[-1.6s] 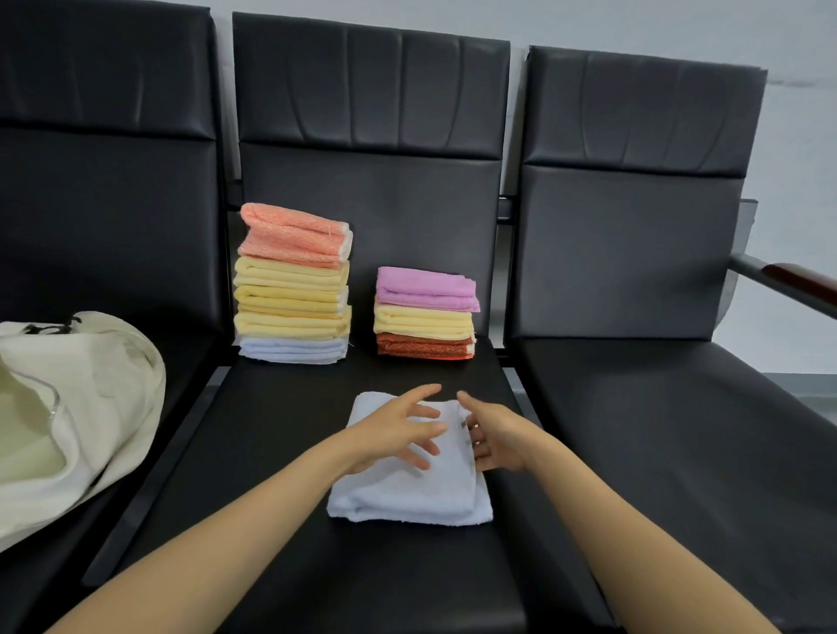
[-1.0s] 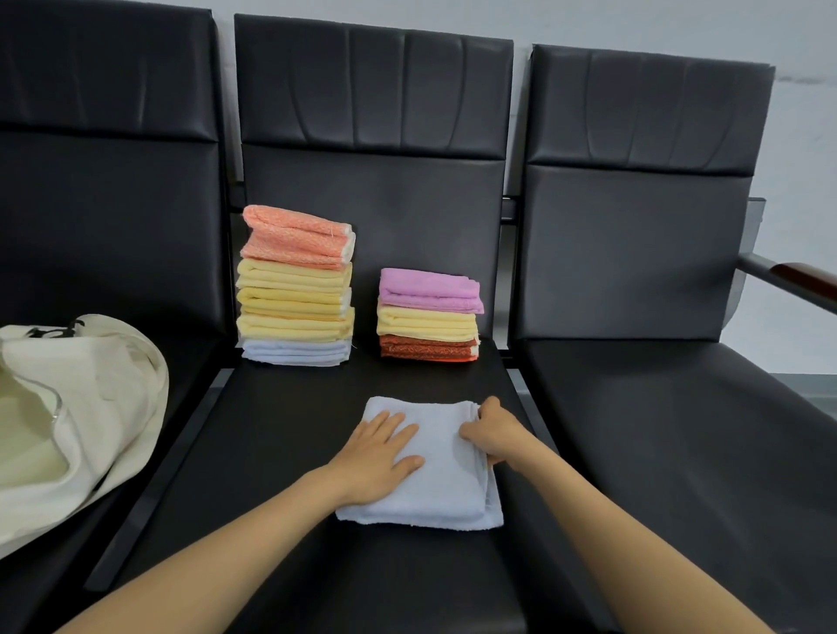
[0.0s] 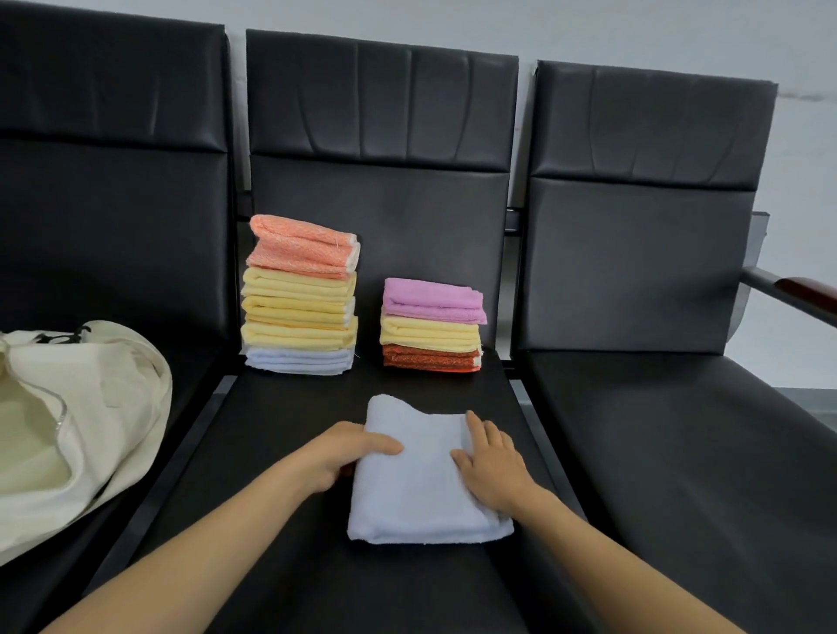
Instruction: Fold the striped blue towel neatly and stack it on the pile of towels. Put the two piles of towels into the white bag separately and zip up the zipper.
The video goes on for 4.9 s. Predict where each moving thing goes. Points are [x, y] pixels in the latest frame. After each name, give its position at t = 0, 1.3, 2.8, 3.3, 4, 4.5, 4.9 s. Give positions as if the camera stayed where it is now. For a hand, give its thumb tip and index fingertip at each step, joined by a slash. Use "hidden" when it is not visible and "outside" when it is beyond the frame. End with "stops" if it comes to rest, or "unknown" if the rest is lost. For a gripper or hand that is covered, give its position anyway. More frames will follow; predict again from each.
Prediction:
light blue towel: [421, 473] [419, 426] [439, 251] [430, 281] [438, 280] stops
left hand: [404, 450]/[394, 444] [381, 437]/[382, 374] [406, 254]/[391, 227] [400, 275]/[392, 263] [412, 305]/[407, 282] [379, 352]/[377, 333] [333, 308]/[326, 285]
right hand: [454, 447]/[472, 409] [454, 445]/[450, 397] [476, 256]/[495, 238] [464, 280]/[469, 276] [471, 307]/[473, 279] [468, 348]/[469, 310] [400, 327]/[401, 285]

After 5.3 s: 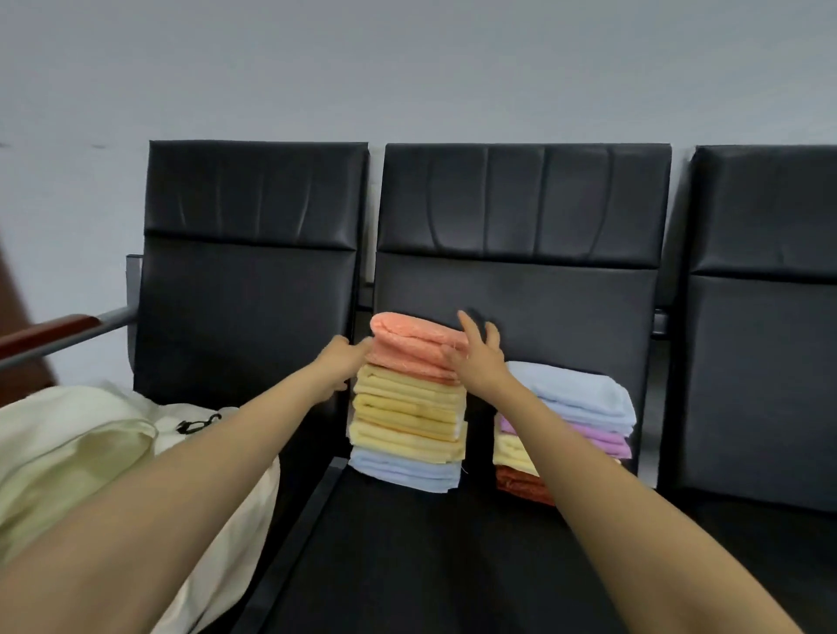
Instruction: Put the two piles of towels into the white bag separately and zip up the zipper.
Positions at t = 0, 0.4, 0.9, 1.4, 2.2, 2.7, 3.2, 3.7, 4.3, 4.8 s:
orange and yellow towel stack: [412, 371] [411, 376] [413, 381] [413, 388] [422, 390] [414, 408] [409, 409] [326, 465] [77, 473] [114, 476]
left hand: [377, 334]/[350, 341] [397, 321]/[389, 354] [398, 350]/[389, 372] [390, 379]/[390, 378] [399, 368]/[407, 367] [381, 389]/[385, 384] [354, 368]/[365, 366] [271, 456]/[294, 437] [2, 454]/[45, 432] [73, 438]/[77, 450]
right hand: [447, 345]/[460, 314] [445, 341]/[453, 358] [450, 362]/[483, 382] [450, 381]/[469, 386] [461, 381]/[484, 379] [475, 374]/[458, 381] [490, 396]/[438, 409] [414, 391]/[355, 437] [90, 449]/[112, 459] [124, 476]/[199, 468]

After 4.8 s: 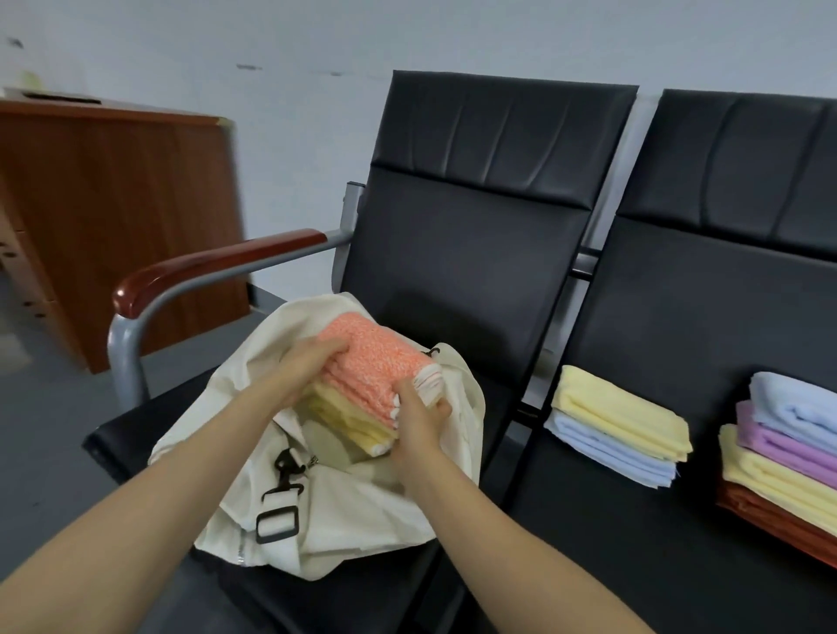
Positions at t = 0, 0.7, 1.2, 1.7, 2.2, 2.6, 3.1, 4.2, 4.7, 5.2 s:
orange and yellow towel stack: [366, 379] [350, 379] [360, 382] [364, 381] [387, 367] [394, 349] [387, 340] [389, 346] [416, 341] [416, 341]
white bag: [327, 464] [327, 464] [327, 464] [325, 448] [327, 433] [326, 416] [333, 429] [327, 429] [334, 411] [334, 411]
left hand: [352, 339]/[345, 349] [363, 349]/[346, 380] [370, 363]/[357, 384] [377, 367]/[346, 383] [402, 358]/[365, 368] [417, 351]/[415, 364] [336, 369]/[346, 338] [299, 373]/[299, 326] [459, 352]/[472, 335] [729, 404]/[702, 387]
right hand: [390, 383]/[430, 392] [355, 376]/[391, 392] [420, 420]/[426, 366] [429, 373]/[427, 356] [451, 331]/[445, 336] [458, 318]/[453, 323] [384, 396]/[368, 332] [384, 388]/[373, 365] [534, 345]/[529, 327] [823, 422]/[835, 403]

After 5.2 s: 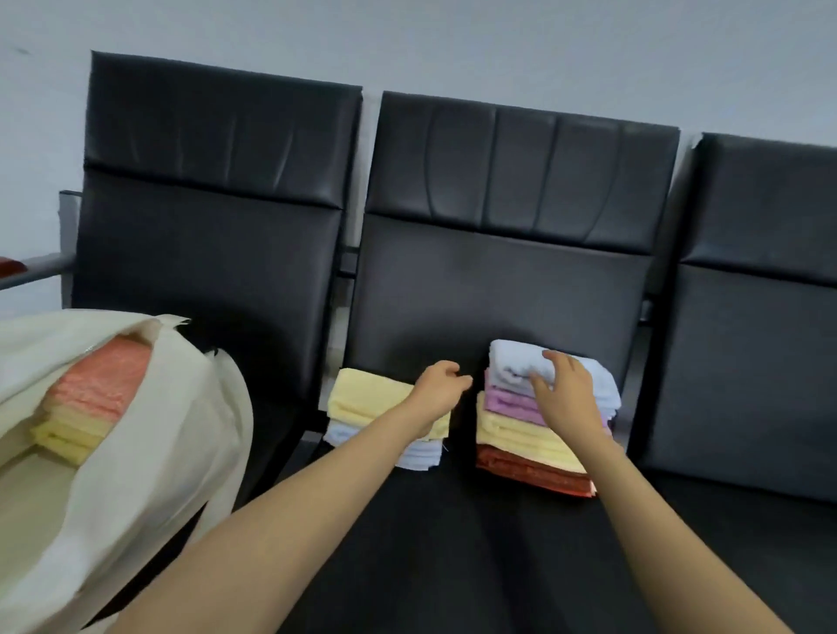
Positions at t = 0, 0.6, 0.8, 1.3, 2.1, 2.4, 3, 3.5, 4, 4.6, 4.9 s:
light blue towel: [549, 373] [570, 370] [583, 361] [460, 332] [403, 397] [406, 425] [306, 369] [35, 399] [70, 440] [45, 431] [57, 424]
yellow and blue towel stack: [373, 412] [373, 412] [373, 412] [373, 412] [393, 446] [394, 482] [295, 458] [39, 485] [61, 521] [36, 504] [60, 508]
white bag: [111, 457] [111, 457] [111, 457] [111, 457] [111, 457] [111, 457] [111, 457] [111, 457] [111, 457] [24, 526] outside
left hand: [467, 377]/[454, 365] [555, 358]/[523, 358] [572, 351]/[550, 350] [420, 314]/[432, 318] [376, 403]/[369, 415] [376, 431]/[372, 446] [252, 374]/[252, 403] outside outside outside outside
right hand: [535, 376]/[544, 357] [572, 400]/[572, 385] [601, 381]/[588, 385] [492, 340]/[482, 341] [430, 411]/[435, 425] [432, 444]/[435, 450] [346, 392]/[339, 402] [51, 425]/[82, 426] [87, 465]/[122, 462] [59, 462]/[99, 455] [31, 458]/[76, 471]

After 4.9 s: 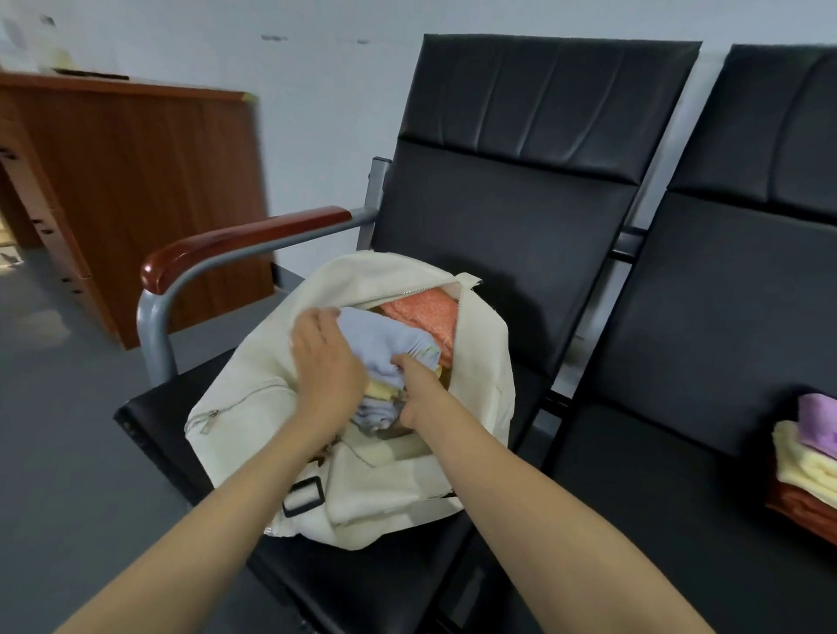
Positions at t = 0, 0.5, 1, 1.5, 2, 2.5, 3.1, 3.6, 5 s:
yellow and blue towel stack: [377, 405] [396, 408] [398, 396] [388, 397] [373, 406] [362, 393] [409, 394] stops
purple, yellow and rust towel stack: [804, 468] [804, 468] [804, 468] [804, 468] [804, 468] [804, 468] [804, 468] [811, 479] [574, 350]
white bag: [351, 405] [351, 405] [351, 405] [351, 405] [353, 407] [363, 407] [373, 378] stops
left hand: [347, 356]/[330, 315] [361, 323]/[363, 355] [378, 311]/[374, 341] [366, 331]/[359, 344] [311, 332]/[291, 314] [298, 327]/[278, 309] [559, 346]/[550, 331] outside/[784, 383] [594, 313]/[583, 325]
right hand: [373, 364]/[382, 381] [406, 335]/[396, 342] [435, 371]/[442, 326] [411, 366]/[410, 348] [350, 375]/[345, 329] [363, 385]/[350, 335] [636, 356]/[624, 327] outside [702, 365]/[661, 376]

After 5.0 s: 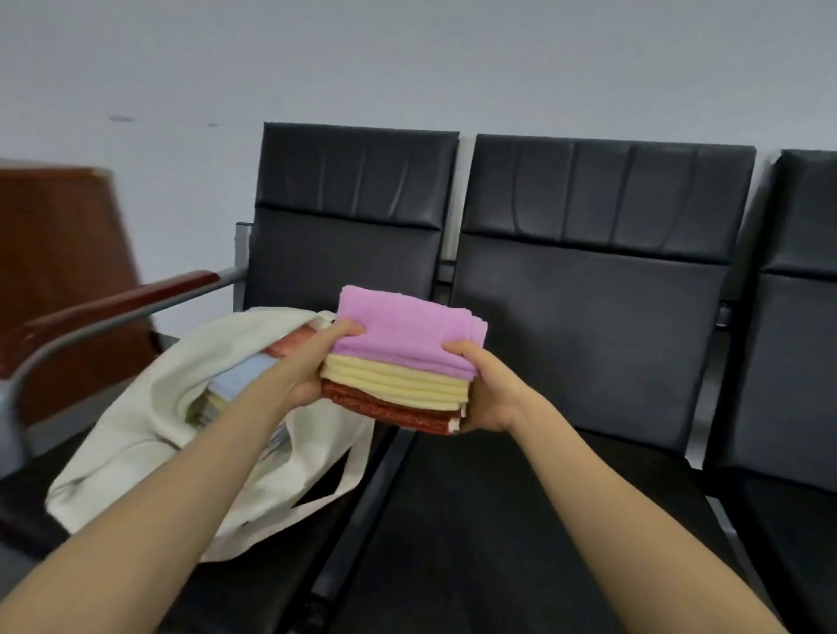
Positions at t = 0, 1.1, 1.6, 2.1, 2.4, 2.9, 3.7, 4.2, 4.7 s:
purple, yellow and rust towel stack: [403, 359] [239, 395] [195, 404] [208, 420] [215, 418] [165, 405] [102, 409] stops
white bag: [203, 431] [224, 447] [222, 435] [217, 441] [217, 441] [221, 436] [214, 440] [214, 444] [198, 427]
left hand: [369, 329]/[372, 338] [182, 433]/[174, 446] [121, 386]/[113, 417] [188, 414]/[182, 404] [202, 393]/[194, 399] [118, 387]/[114, 390] [215, 455]/[212, 465] [223, 476]/[205, 485] [122, 405]/[127, 399]
right hand: [441, 351]/[432, 364] [251, 412]/[255, 415] [203, 428]/[207, 428] [200, 453]/[232, 461] [194, 437]/[238, 457] [183, 431]/[197, 439] [281, 476]/[275, 456] [293, 475]/[274, 449] [234, 375]/[230, 342]

